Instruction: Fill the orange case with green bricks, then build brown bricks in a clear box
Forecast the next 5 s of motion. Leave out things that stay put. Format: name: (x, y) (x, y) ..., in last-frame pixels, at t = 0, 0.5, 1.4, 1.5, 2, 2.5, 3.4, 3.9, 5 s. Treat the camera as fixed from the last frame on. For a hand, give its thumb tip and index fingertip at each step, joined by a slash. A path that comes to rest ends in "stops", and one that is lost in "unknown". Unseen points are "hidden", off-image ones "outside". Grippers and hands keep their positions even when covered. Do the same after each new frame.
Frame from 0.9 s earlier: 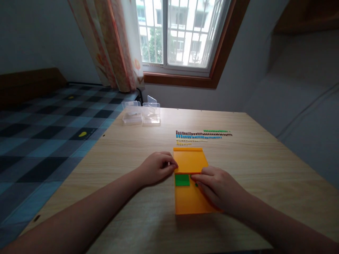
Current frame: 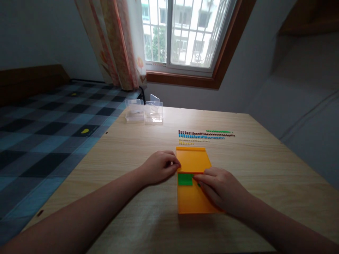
small green brick: (199, 184) (197, 181) (193, 177) stops
left hand: (177, 166)/(180, 170) (177, 166)/(180, 170) (178, 166)/(180, 170) (178, 166)/(180, 170) (177, 167)/(180, 170) (177, 166)/(180, 170) (177, 166)/(180, 170) (178, 166)/(180, 170) (172, 153)/(175, 155)
right hand: (201, 182)/(194, 183) (200, 183)/(194, 184) (203, 184)/(196, 185) (202, 182)/(195, 184) (200, 180)/(196, 184) (200, 180)/(196, 183) (202, 183)/(196, 185) (200, 182)/(196, 186) (219, 144)/(213, 145)

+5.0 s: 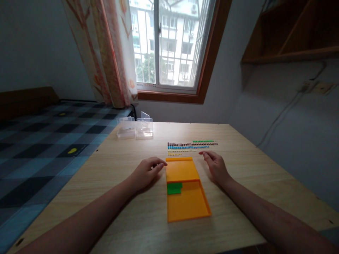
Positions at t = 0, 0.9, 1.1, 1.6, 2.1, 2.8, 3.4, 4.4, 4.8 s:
small green brick: (193, 142) (193, 142) (193, 142) (194, 142) (193, 142) (195, 135) hidden (186, 191) (186, 193)
left hand: (162, 165)/(165, 167) (159, 154)/(157, 158) (160, 155)/(157, 158) (160, 156)/(157, 160) (160, 156)/(157, 160) (161, 155)/(158, 159) stops
right hand: (204, 153)/(199, 155) (197, 127)/(196, 127) (196, 135)/(196, 135) (192, 140)/(193, 138) (192, 140)/(193, 137) (195, 137)/(194, 139) (193, 200)/(194, 208) (190, 191)/(189, 195) (188, 193)/(189, 199)

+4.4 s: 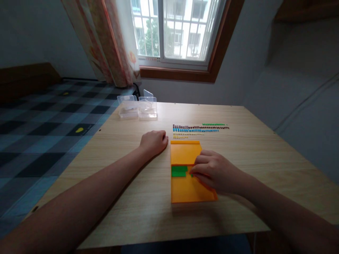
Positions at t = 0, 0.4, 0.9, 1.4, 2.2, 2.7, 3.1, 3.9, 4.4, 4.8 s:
right hand: (195, 174)/(193, 178) (193, 176)/(193, 181) (191, 175)/(189, 179) (191, 175)/(189, 179) (192, 177)/(191, 183) (191, 176)/(191, 183) (195, 169)/(192, 174) (208, 119)/(208, 120) (204, 124)/(202, 124) (203, 123)/(201, 122)

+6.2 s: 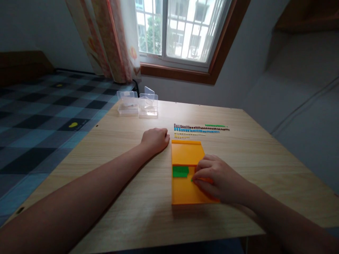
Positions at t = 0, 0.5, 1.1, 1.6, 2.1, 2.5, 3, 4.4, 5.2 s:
small green brick: (192, 180) (189, 175) (189, 174) (187, 172) (187, 172) (187, 172) (187, 172) (187, 172) hidden
small green brick: hidden hidden hidden hidden (221, 126) (221, 126) (221, 125) (232, 123) hidden
right hand: (196, 180)/(194, 185) (192, 175)/(191, 180) (192, 174)/(191, 178) (198, 165)/(197, 169) (238, 132)/(234, 132) (230, 119)/(231, 118) (220, 120)/(220, 117) (231, 116)/(231, 115) (198, 183)/(197, 188)

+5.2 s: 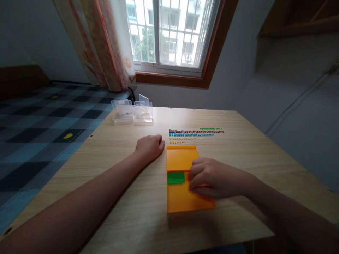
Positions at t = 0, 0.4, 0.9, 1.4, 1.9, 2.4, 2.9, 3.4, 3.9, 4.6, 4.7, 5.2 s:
small green brick: hidden hidden (192, 189) (186, 185) (185, 182) stops
right hand: (193, 190)/(193, 194) (195, 188)/(193, 194) (198, 189)/(195, 195) (192, 186)/(189, 191) (191, 185)/(188, 189) (190, 185)/(188, 189) (191, 186)/(188, 189) (192, 187)/(189, 191) (191, 186)/(189, 191) (207, 126)/(205, 127) (208, 119)/(206, 120) (202, 127)/(201, 128)

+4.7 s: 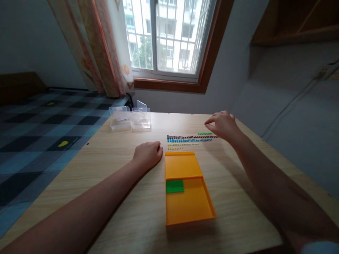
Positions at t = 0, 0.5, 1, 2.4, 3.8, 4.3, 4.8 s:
small green brick: (199, 134) (199, 134) (198, 134) (190, 191) (185, 184) stops
right hand: (206, 125)/(205, 126) (200, 132)/(200, 133) (198, 133)/(197, 134) (195, 189)/(191, 193) (191, 185)/(190, 188) stops

